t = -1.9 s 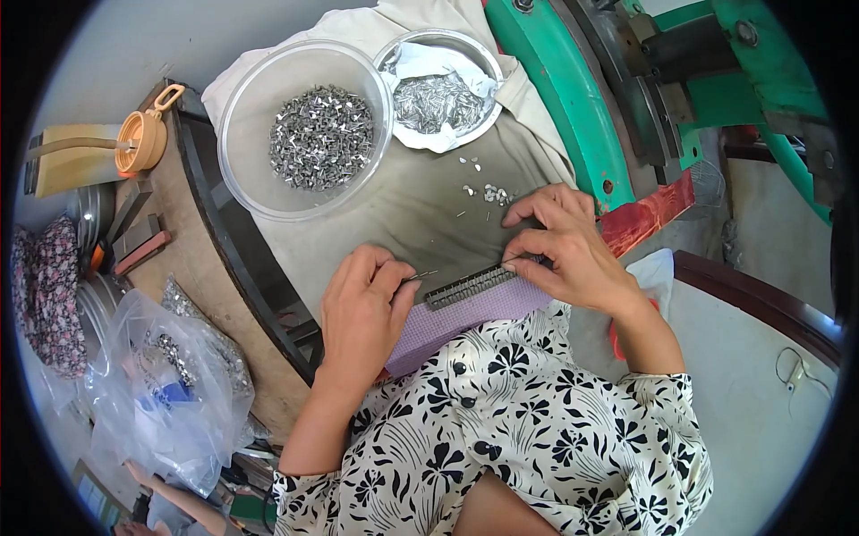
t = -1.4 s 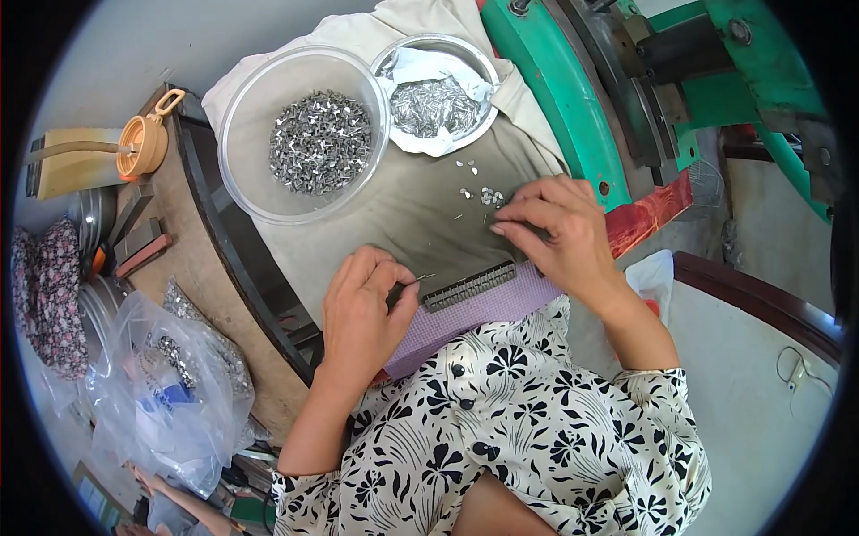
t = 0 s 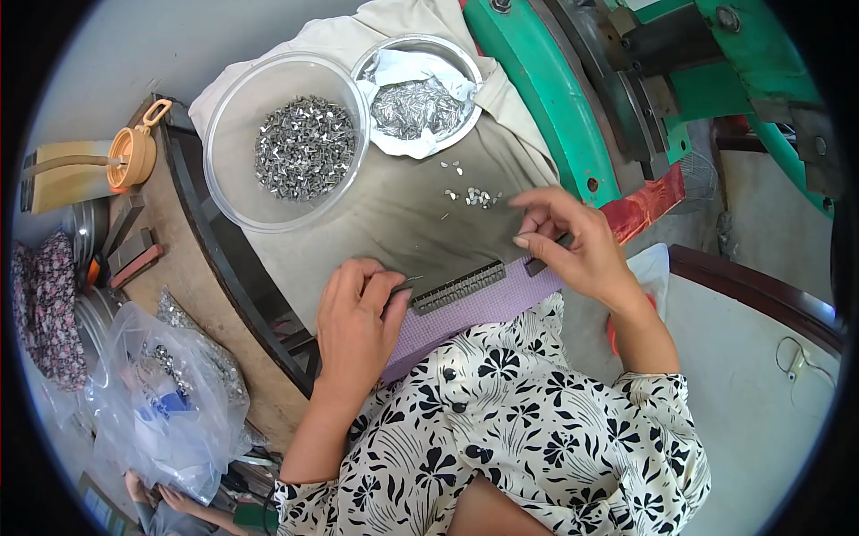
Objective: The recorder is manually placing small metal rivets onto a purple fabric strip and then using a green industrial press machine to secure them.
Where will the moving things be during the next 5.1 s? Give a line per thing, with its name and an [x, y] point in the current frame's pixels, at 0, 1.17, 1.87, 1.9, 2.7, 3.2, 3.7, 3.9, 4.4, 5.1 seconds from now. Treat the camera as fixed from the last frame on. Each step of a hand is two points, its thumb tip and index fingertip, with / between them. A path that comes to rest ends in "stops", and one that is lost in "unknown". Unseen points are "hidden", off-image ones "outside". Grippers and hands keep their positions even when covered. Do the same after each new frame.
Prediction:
left hand: [399, 298]/[392, 285] [382, 310]/[379, 302] [393, 300]/[388, 290] [396, 298]/[391, 288] [391, 306]/[382, 295] stops
right hand: [519, 244]/[523, 233] [499, 290]/[497, 279] [479, 259]/[479, 247] [479, 253]/[478, 241] [482, 245]/[474, 232] [489, 231]/[487, 222] [497, 226]/[495, 217] [488, 231]/[498, 222] [488, 279]/[484, 269] [496, 290]/[484, 282]

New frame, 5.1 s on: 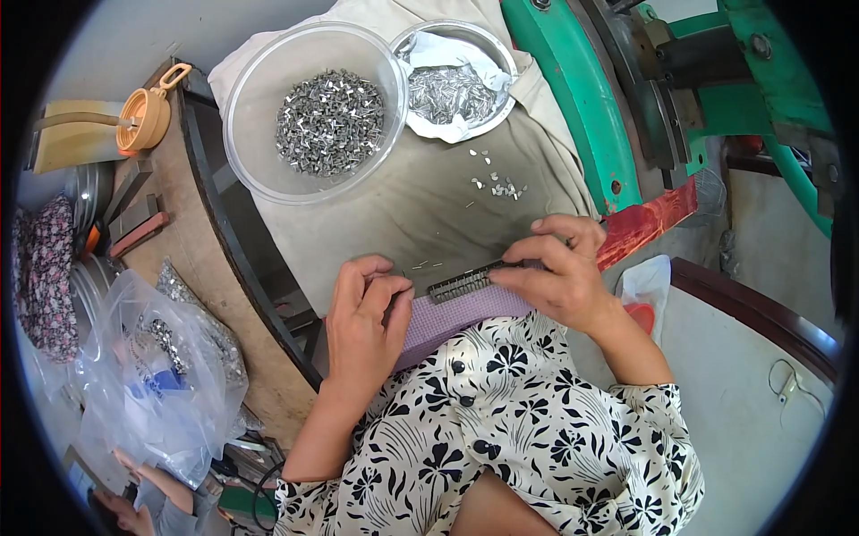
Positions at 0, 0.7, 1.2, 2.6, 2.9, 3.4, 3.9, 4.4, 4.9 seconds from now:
flat dark steel bar: [554, 263] [554, 263] [554, 263] [554, 263] [554, 263] [565, 256] [574, 250] [543, 273] [466, 280]
left hand: [403, 298]/[399, 287] [403, 299]/[400, 288] [409, 303]/[403, 291] [416, 310]/[413, 290] [420, 310]/[413, 285] [422, 310]/[413, 286] [422, 308]/[412, 286] [411, 297]/[402, 288] [417, 290]/[404, 293]
right hand: [511, 285]/[502, 276] [508, 290]/[498, 281] [529, 280]/[526, 271] [478, 214]/[483, 201] [511, 230]/[510, 220] [490, 269]/[490, 259] [591, 257]/[591, 232] [568, 283]/[571, 258] [496, 286]/[489, 265]

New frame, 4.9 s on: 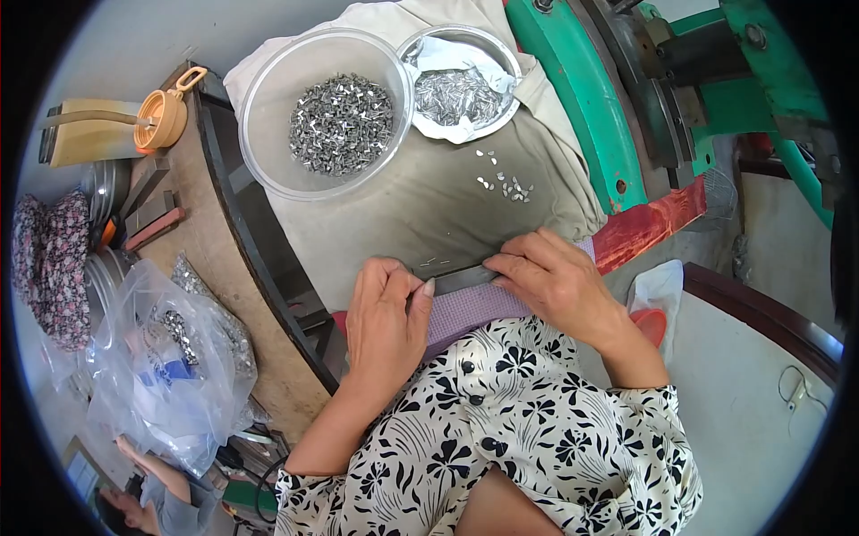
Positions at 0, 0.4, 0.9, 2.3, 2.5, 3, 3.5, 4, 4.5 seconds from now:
slotted metal jig bar: [470, 268] [472, 275] [491, 283] [569, 222] [574, 224] [680, 187] [681, 181] [651, 134] [650, 134]
flat dark steel bar: [471, 277] [475, 284] [491, 291] [569, 216] [573, 217] [681, 184] [682, 179] [652, 131] [651, 131]
left hand: [425, 288]/[412, 291] [437, 300]/[423, 298] [441, 316]/[438, 294] [523, 210]/[530, 186] [514, 206]/[523, 188] [639, 133]/[651, 124] [658, 122]/[663, 120] [633, 161]/[648, 73] [645, 195]/[627, 57]
right hand: [503, 285]/[495, 264] [513, 290]/[507, 266] [524, 292]/[526, 273] [578, 239]/[591, 219] [587, 245]/[600, 220] [669, 224]/[688, 212] [671, 207]/[685, 197] [653, 180]/[669, 170] [665, 193]/[668, 171]

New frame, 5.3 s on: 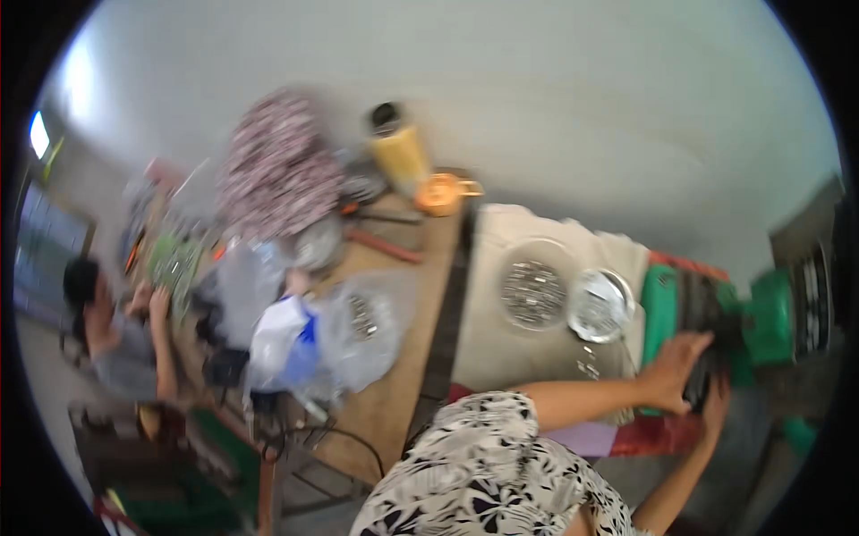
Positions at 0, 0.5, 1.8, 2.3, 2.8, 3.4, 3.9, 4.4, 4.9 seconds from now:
slotted metal jig bar: hidden hidden hidden [673, 328] [711, 347] [704, 354] [702, 361] stops
flat dark steel bar: hidden hidden hidden [675, 328] [712, 347] [705, 354] [703, 361] stops
left hand: [682, 406]/[703, 334] [692, 398]/[713, 325] [680, 416]/[696, 334] [653, 367]/[671, 308] [675, 360]/[696, 307] [666, 382]/[686, 325] [660, 392]/[683, 330] [657, 406]/[682, 360] [654, 420]/[679, 384]
right hand: [712, 377]/[714, 367] [726, 361]/[723, 352] unknown

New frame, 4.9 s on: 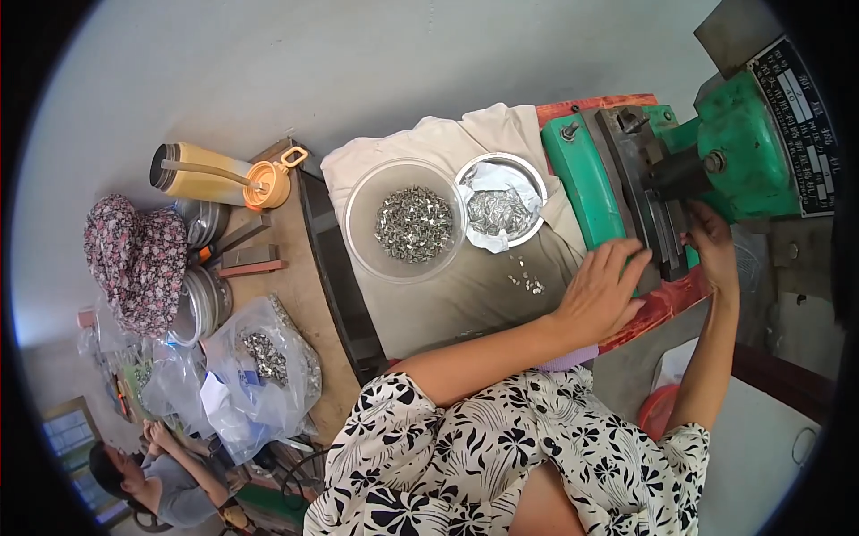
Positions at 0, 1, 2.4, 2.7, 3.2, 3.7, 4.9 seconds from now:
slotted metal jig bar: [666, 234] [677, 313] [504, 325] [497, 324] stops
flat dark steel bar: [668, 233] [679, 318] [591, 312] stops
left hand: [634, 304]/[648, 257] [643, 313]/[640, 292] [493, 334]/[489, 326] [443, 310]/[431, 303] [392, 239]/[385, 218] [374, 246]/[377, 226] [389, 211]/[389, 211]
right hand: [690, 215]/[682, 205] [682, 344]/[684, 338] [625, 315]/[624, 316] [615, 313]/[621, 307] [610, 312]/[618, 311] stops

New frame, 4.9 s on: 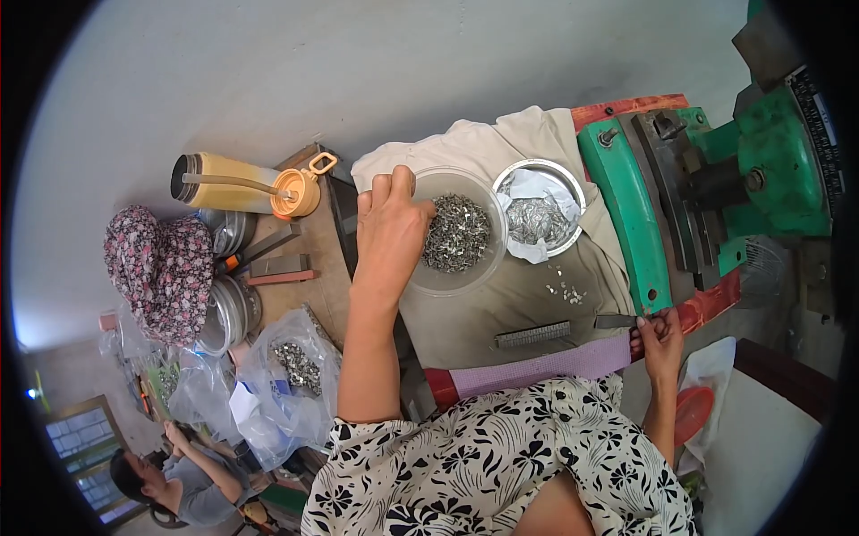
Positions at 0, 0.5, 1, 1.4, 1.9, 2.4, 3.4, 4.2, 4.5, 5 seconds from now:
left hand: [424, 219]/[424, 218] [414, 210]/[408, 201] [389, 213]/[394, 196] [171, 207]/[160, 189] [335, 341]/[332, 334] [487, 331]/[491, 317] [484, 323]/[486, 313] [437, 345]/[439, 333] [228, 301]/[217, 291] [232, 279]/[231, 275]
right hand: [640, 319]/[649, 318] [640, 318]/[649, 316] [639, 315]/[648, 313] [644, 310]/[652, 307] [641, 323]/[650, 318] [659, 326]/[662, 328] [463, 246]/[438, 228] [577, 304]/[567, 286] [606, 318]/[600, 303] [596, 320]/[589, 308]

